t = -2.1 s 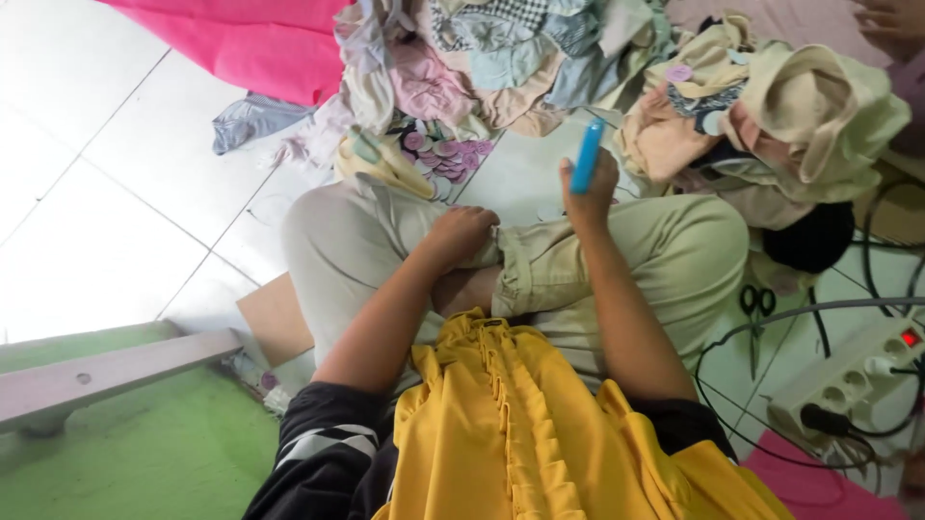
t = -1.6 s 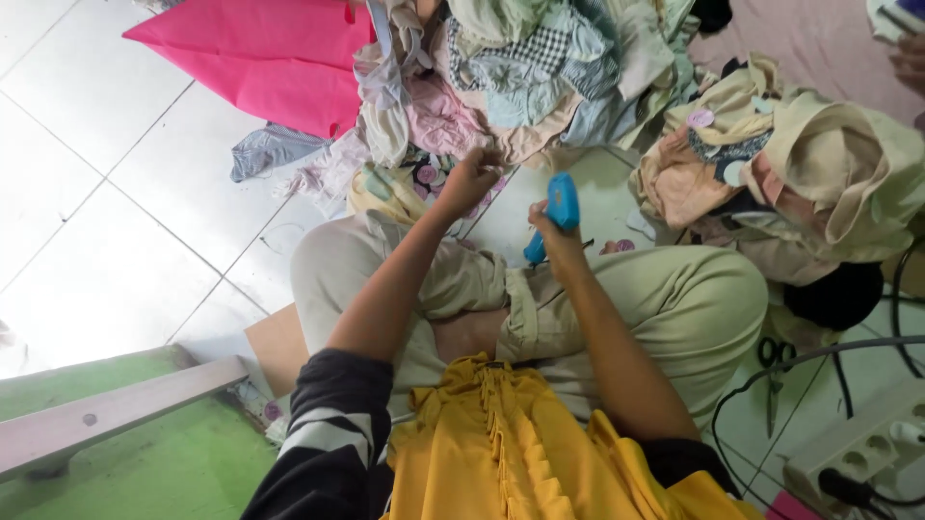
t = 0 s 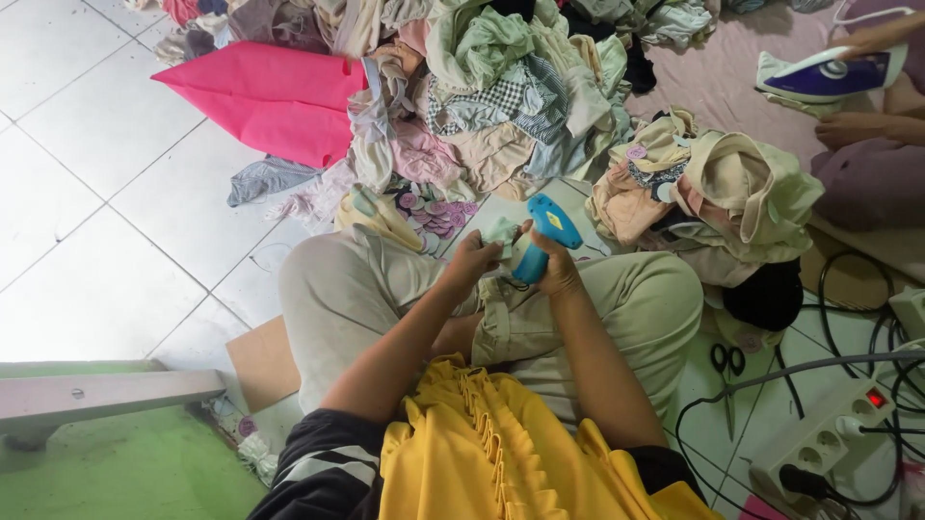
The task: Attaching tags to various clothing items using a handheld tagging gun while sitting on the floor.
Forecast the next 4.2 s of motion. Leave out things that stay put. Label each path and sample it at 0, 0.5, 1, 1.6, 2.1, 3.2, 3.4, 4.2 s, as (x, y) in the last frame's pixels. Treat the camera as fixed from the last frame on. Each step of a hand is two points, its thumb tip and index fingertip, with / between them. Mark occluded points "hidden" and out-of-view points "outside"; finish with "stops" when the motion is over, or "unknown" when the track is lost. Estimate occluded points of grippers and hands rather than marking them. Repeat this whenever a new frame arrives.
blue tagging gun: (548, 230) (548, 237) (552, 242) (563, 236) (564, 235) (562, 224) (547, 219) (606, 206)
pale mint green underwear: (502, 237) (482, 226) (496, 245) (492, 239) (501, 254) (506, 236) (509, 238) (512, 222)
left hand: (504, 240)/(495, 243) (494, 241)/(493, 239) (530, 262)/(503, 243) (515, 269)/(515, 242) (482, 264)/(470, 234) (486, 222)/(495, 220) (515, 229)/(519, 218) (469, 209)/(468, 215)
right hand: (533, 230)/(529, 230) (529, 237)/(528, 240) (515, 243)/(528, 234) (522, 249)/(540, 226) (536, 236)/(540, 229) (537, 241)/(545, 212) (521, 238)/(529, 221) (578, 204)/(577, 201)

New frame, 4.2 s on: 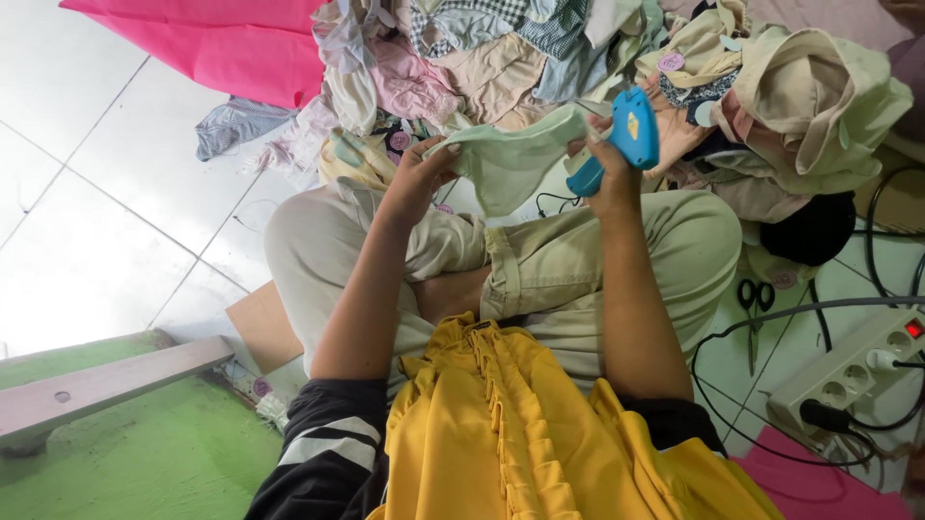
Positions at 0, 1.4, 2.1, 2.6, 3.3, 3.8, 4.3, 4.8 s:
blue tagging gun: (630, 133) (578, 167) (563, 170) (610, 159) (604, 163) (570, 170) (545, 182) (542, 189)
pale mint green underwear: (513, 159) (524, 173) (522, 157) (544, 172) (536, 177) (511, 178) (501, 195) (507, 206)
left hand: (458, 150)/(458, 157) (496, 197)/(496, 189) (505, 211)/(507, 194) (456, 196)/(481, 185) (470, 206)/(480, 184) (436, 179)/(437, 164) (469, 190)/(468, 182) (490, 199)/(488, 192)
right hand: (595, 132)/(593, 127) (533, 175)/(562, 187) (511, 192)/(533, 163) (559, 174)/(585, 149) (566, 173)/(581, 155) (547, 188)/(556, 163) (518, 189)/(546, 168) (532, 186)/(548, 169)

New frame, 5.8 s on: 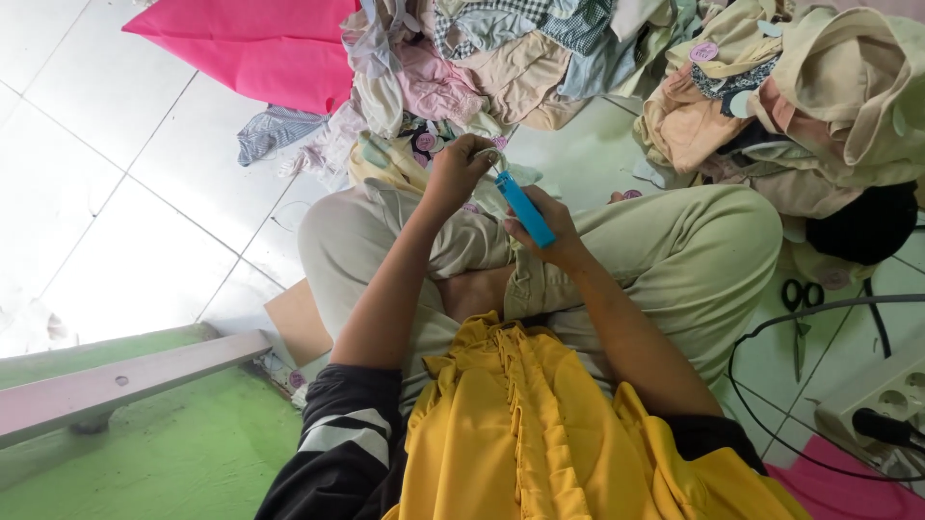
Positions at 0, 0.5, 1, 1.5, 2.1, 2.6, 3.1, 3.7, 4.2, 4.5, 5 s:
blue tagging gun: (525, 209) (524, 203) (520, 212) (521, 217) (536, 205) (544, 203) (534, 205) (524, 210) (520, 208) stops
pale mint green underwear: (490, 196) (494, 191) (498, 192) (508, 183) (509, 182) (515, 195) (498, 184) (490, 194) (483, 193) stops
left hand: (490, 156)/(493, 152) (487, 160)/(493, 153) (492, 165)/(497, 157) (497, 172)/(502, 163) (517, 155)/(515, 142) (520, 167)/(522, 159) (436, 160)/(439, 153) (460, 163)/(450, 157) (443, 159)/(439, 148) (449, 162)/(454, 156) (451, 165)/(451, 165)
right hand: (506, 221)/(513, 204) (510, 214)/(516, 192) (507, 214)/(518, 187) (507, 217)/(515, 192) (518, 197)/(534, 181) (523, 198)/(529, 184) (519, 196)/(531, 180) (509, 206)/(521, 187) stops

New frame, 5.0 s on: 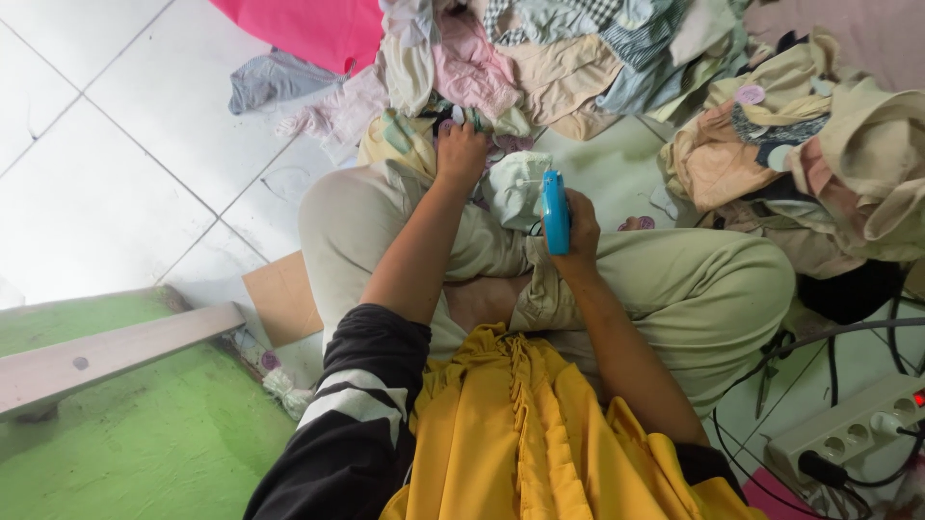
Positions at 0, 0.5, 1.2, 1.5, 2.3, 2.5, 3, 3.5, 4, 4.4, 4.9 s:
blue tagging gun: (555, 212) (551, 203) (543, 232) (537, 232) (558, 215) (592, 196) (572, 177) (610, 188) (660, 191) (610, 215) (654, 210)
pale mint green underwear: (516, 188) (509, 169) (518, 177) (511, 179) (514, 179) (510, 175) (515, 180) (559, 186) (579, 197) (547, 196) (579, 197)
small round paper tag: hidden (454, 90) (525, 172) (514, 178) (503, 158) (480, 160) (498, 144) (552, 163) (550, 217) hidden hidden
left hand: (476, 143)/(475, 144) (477, 116)/(475, 111) (515, 171)/(519, 161) (507, 177)/(515, 166) (489, 165)/(500, 152) (473, 150)/(480, 146) (510, 142)/(492, 137) (553, 166)/(537, 185) (555, 220)/(521, 232) (541, 191)/(509, 202) (536, 250)/(514, 244)
right hand: (544, 209)/(563, 190) (544, 220)/(561, 182) (534, 241)/(544, 208) (530, 236)/(543, 207) (545, 218)/(557, 198) (564, 205)/(577, 194) (538, 187)/(560, 172) (576, 182)/(606, 170) (640, 171)/(661, 179) (576, 217)/(576, 208) (638, 216)/(631, 201)

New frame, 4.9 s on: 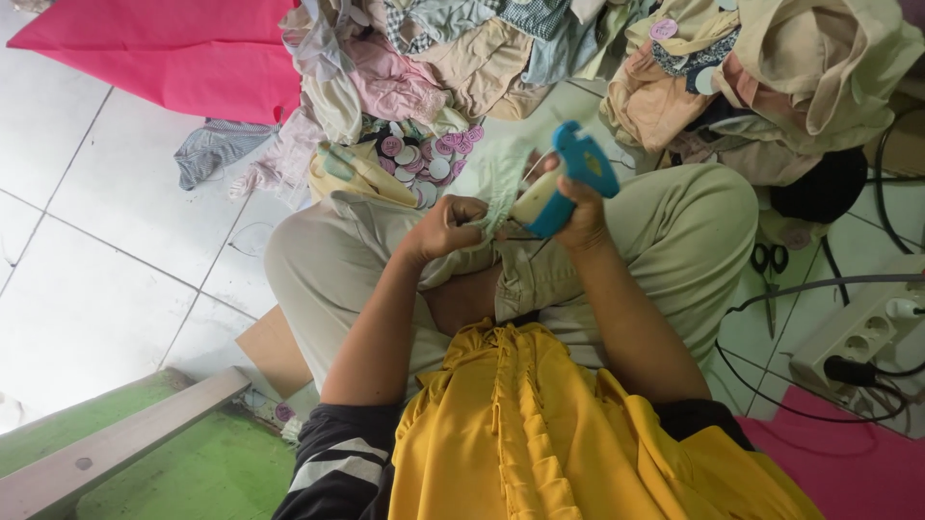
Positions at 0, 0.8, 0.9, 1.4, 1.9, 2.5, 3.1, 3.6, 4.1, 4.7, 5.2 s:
blue tagging gun: (580, 169) (599, 164) (616, 156) (619, 147) (609, 152) (516, 182) (522, 165) (500, 182) (522, 153) (515, 205) (504, 206)
pale mint green underwear: (503, 179) (515, 170) (513, 172) (502, 172) (505, 165) (479, 196) (477, 185) (472, 207) (480, 186) (467, 189) (480, 184)
left hand: (478, 242)/(454, 242) (485, 194)/(476, 209) (463, 188)/(456, 204) (446, 170)/(429, 148) (440, 171)/(438, 167) (470, 183)/(464, 179) (445, 185)/(449, 176) (462, 191)/(455, 190) (458, 181)/(464, 180) (448, 167)/(454, 167) (449, 170)/(451, 171)
right hand: (565, 179)/(557, 167) (580, 184)/(579, 170) (591, 165)/(591, 152) (593, 154)/(591, 141) (581, 158)/(587, 146) (489, 201)/(492, 185) (499, 181)/(503, 166) (472, 198)/(478, 176) (488, 165)/(500, 154) (508, 218)/(507, 191) (503, 219)/(503, 182)

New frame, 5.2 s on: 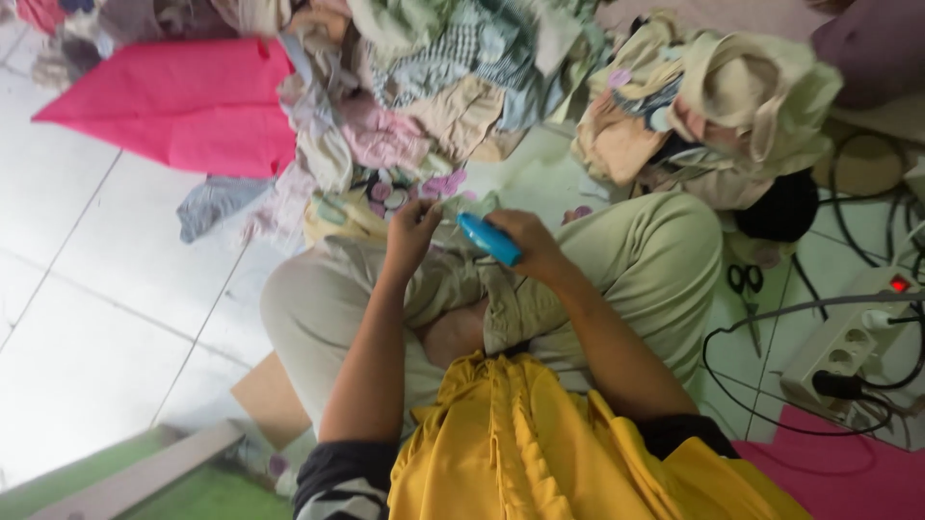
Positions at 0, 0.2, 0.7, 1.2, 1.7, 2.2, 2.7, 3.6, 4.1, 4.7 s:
blue tagging gun: (488, 238) (485, 240) (476, 244) (474, 246) (472, 243) stops
small round paper tag: hidden hidden hidden hidden hidden hidden (430, 218) (396, 204) (410, 195) (424, 198)
left hand: (436, 209)/(438, 210) (439, 212)/(441, 210) (436, 214)/(437, 208) (435, 213)/(437, 209) (439, 214)/(442, 210) (437, 213)/(438, 205) (436, 214)/(440, 213) (402, 210)/(394, 192) (415, 200)/(414, 193) (428, 209)/(424, 192)
right hand: (488, 251)/(486, 217) (485, 254)/(481, 219) (475, 251)/(475, 217) (470, 250)/(472, 216) (466, 251)/(470, 215) (465, 242)/(472, 211) (464, 245)/(472, 212) (464, 239)/(473, 214) (467, 236)/(473, 218) (457, 243)/(466, 218)

